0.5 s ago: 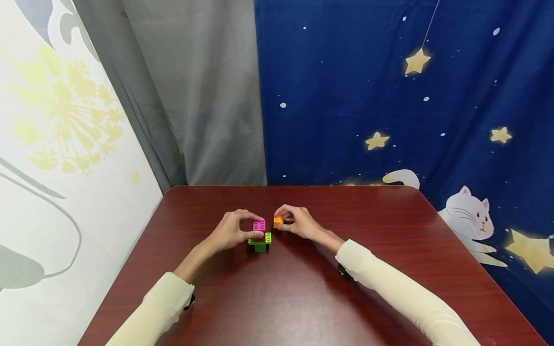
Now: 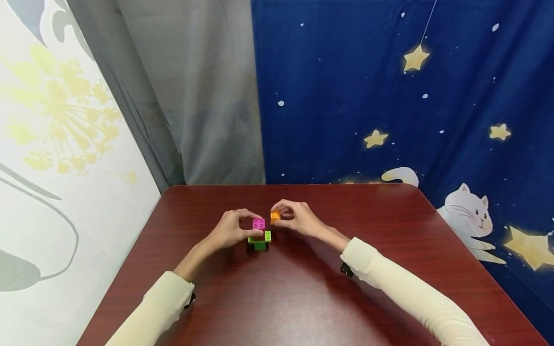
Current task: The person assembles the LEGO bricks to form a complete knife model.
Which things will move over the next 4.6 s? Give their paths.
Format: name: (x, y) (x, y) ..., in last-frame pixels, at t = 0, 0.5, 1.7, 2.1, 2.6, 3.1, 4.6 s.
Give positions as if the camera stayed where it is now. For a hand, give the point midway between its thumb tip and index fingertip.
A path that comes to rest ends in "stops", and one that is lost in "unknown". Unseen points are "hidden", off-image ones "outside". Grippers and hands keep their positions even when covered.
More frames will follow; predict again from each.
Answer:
small orange LEGO brick: (275, 217) (270, 214) (258, 220) (258, 221) (257, 221) (258, 222) (290, 205)
pink and green LEGO assembly: (259, 235) (259, 235) (259, 237) (259, 237) (259, 237) (259, 238) (290, 229)
left hand: (257, 228) (257, 228) (256, 225) (255, 226) (255, 227) (255, 226) (281, 223)
right hand: (268, 219) (263, 216) (249, 221) (250, 222) (250, 222) (250, 222) (289, 215)

